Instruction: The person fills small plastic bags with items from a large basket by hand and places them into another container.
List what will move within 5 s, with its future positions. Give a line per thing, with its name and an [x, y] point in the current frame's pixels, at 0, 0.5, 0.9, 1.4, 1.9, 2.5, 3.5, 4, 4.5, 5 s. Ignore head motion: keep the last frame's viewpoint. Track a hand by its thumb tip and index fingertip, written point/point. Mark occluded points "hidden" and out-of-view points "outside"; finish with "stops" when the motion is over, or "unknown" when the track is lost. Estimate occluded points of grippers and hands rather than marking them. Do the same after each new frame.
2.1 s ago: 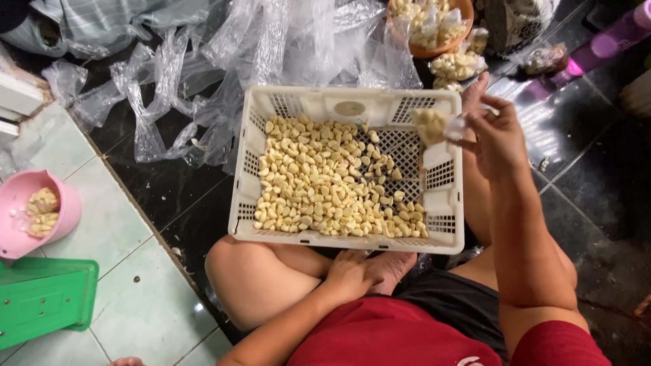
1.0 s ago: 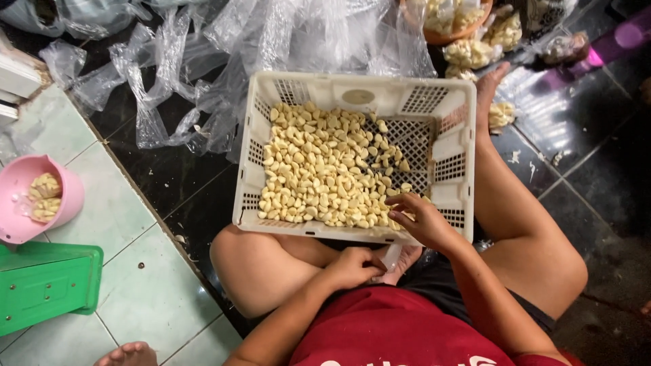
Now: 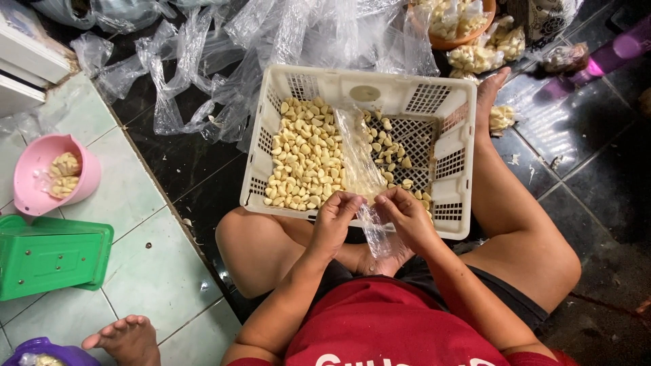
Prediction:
small clear plastic bag: [361, 178] [361, 185] [359, 206] [355, 202] [361, 209] [359, 206] [341, 199] [303, 163] [306, 172] [333, 171]
left hand: [359, 198]/[360, 198] [361, 198]/[357, 215] [347, 190]/[347, 207] [357, 201]/[352, 212] [369, 217]/[354, 214] [361, 217]/[352, 211] [338, 208]/[339, 198] [303, 164]/[295, 156] [308, 177]/[303, 160] [325, 177]/[323, 161]
right hand: [380, 199]/[377, 201] [369, 207]/[381, 175] [373, 198]/[369, 202] [367, 208]/[369, 207] [367, 213]/[368, 211] [368, 203]/[365, 207] [340, 208]/[342, 182] [314, 198]/[319, 171] [347, 196]/[344, 181] [332, 180]/[336, 162]

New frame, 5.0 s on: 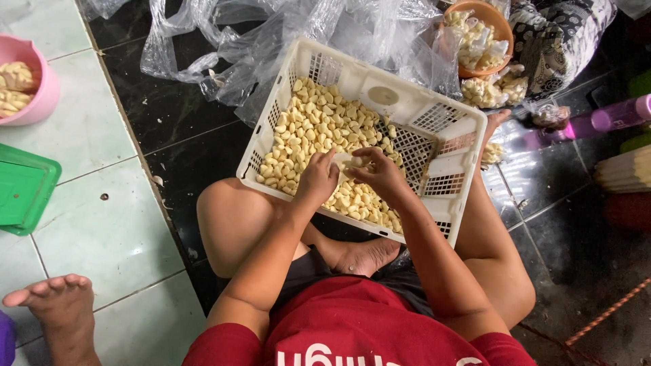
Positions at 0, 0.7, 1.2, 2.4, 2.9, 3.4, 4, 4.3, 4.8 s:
small clear plastic bag: [345, 164] [336, 173] [336, 176] [348, 174] [341, 170] [337, 175] [346, 169] stops
left hand: [336, 167]/[337, 150] [339, 173]/[332, 165] [333, 169]/[331, 169] [343, 168]/[340, 165] [340, 178]/[322, 144] [334, 168]/[333, 162] [337, 166]/[339, 160] [341, 174]/[335, 155] [338, 170]/[325, 154]
right hand: [349, 173]/[355, 156] [345, 167]/[343, 164] [340, 176]/[329, 166] [348, 201]/[362, 173] [351, 210]/[351, 199] [348, 173]/[344, 160] [365, 166]/[359, 158] [346, 204]/[354, 175] [369, 199]/[363, 192]

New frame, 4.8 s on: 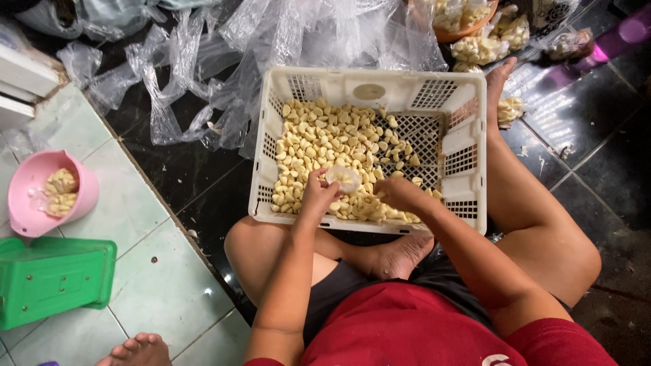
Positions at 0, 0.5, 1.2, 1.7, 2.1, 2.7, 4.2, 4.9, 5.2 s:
small clear plastic bag: [344, 179] [338, 181] [343, 183] [345, 182] [349, 176] [392, 177] [356, 178] [377, 213] [355, 189]
left hand: [338, 185]/[324, 172] [336, 184]/[329, 171] [335, 185]/[333, 172] [333, 185]/[331, 169] [340, 172]/[336, 168] [390, 164]/[396, 157] [349, 182]/[379, 181] [375, 227]/[376, 163] [357, 202]/[325, 149]
right hand: [380, 202]/[373, 197] [345, 187]/[336, 182] [344, 178]/[334, 170] [358, 166]/[354, 156] [358, 171]/[361, 166] [366, 201]/[380, 160] [355, 195]/[340, 201] [351, 192]/[351, 203] [349, 179]/[350, 188]

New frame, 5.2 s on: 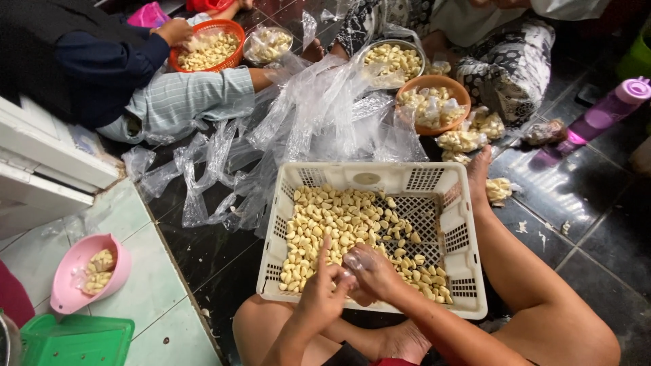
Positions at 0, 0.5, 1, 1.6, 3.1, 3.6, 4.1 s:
small clear plastic bag: [352, 268] [361, 290] [360, 307] [361, 279] hidden hidden hidden
small clear plastic bag: hidden hidden hidden hidden hidden [371, 193] [358, 235]
left hand: [353, 281]/[323, 234] [340, 275]/[319, 252] [362, 296]/[335, 253] [362, 275]/[360, 255] [363, 272]/[360, 263] [366, 273]/[349, 249] [359, 271]/[357, 256]
right hand: [348, 259]/[349, 268] [356, 283]/[351, 281] [364, 299]/[370, 266] [362, 265]/[368, 267] unknown

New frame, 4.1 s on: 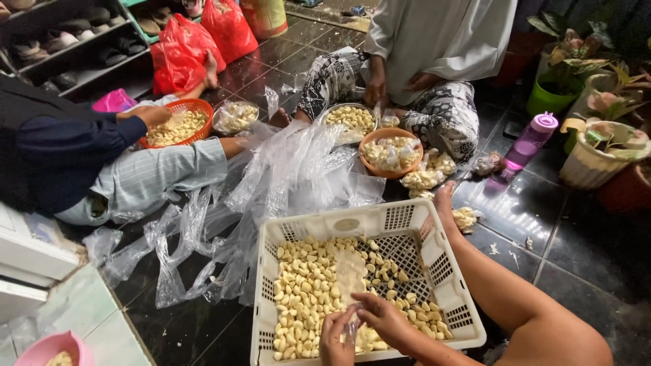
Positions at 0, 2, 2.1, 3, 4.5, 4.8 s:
small clear plastic bag: [350, 285] [378, 313] [380, 314] [356, 304] [342, 298] [345, 299]
crumpled clear plastic scrap: [503, 352] [503, 352] [490, 361] hidden hidden hidden
left hand: [357, 323]/[353, 307] [344, 313]/[345, 311] [346, 315]/[346, 314] [318, 298]/[323, 312] [346, 305]/[350, 307] [354, 318]/[350, 313]
right hand: [356, 316]/[350, 300] [550, 348]/[527, 327] [494, 356]/[495, 341] [377, 258]/[375, 247] [354, 303]/[354, 292] [354, 299]/[353, 287]

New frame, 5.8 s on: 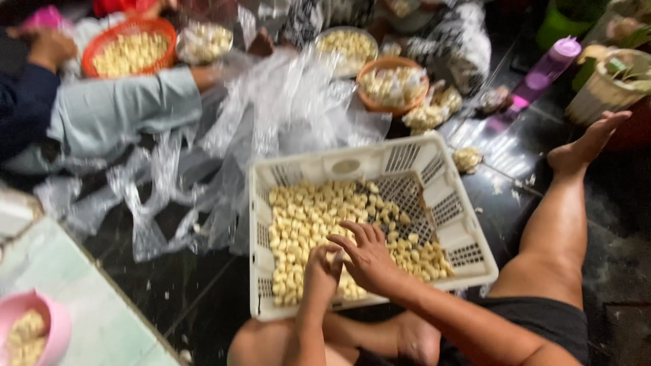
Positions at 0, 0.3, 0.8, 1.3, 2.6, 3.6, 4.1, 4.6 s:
small clear plastic bag: [335, 256] [290, 243] [319, 241] [313, 237] [320, 237] stops
left hand: [340, 254]/[335, 252] [285, 248]/[277, 240] [320, 241]/[307, 229] [306, 237]/[303, 226] [307, 236]/[311, 229] [316, 238]/[310, 233] stops
right hand: [344, 260]/[337, 236] [331, 234]/[334, 206] [325, 280]/[335, 263] [346, 250]/[344, 245] [329, 218]/[323, 211] [338, 238]/[343, 226] [356, 274]/[357, 259] [357, 247]/[351, 236]

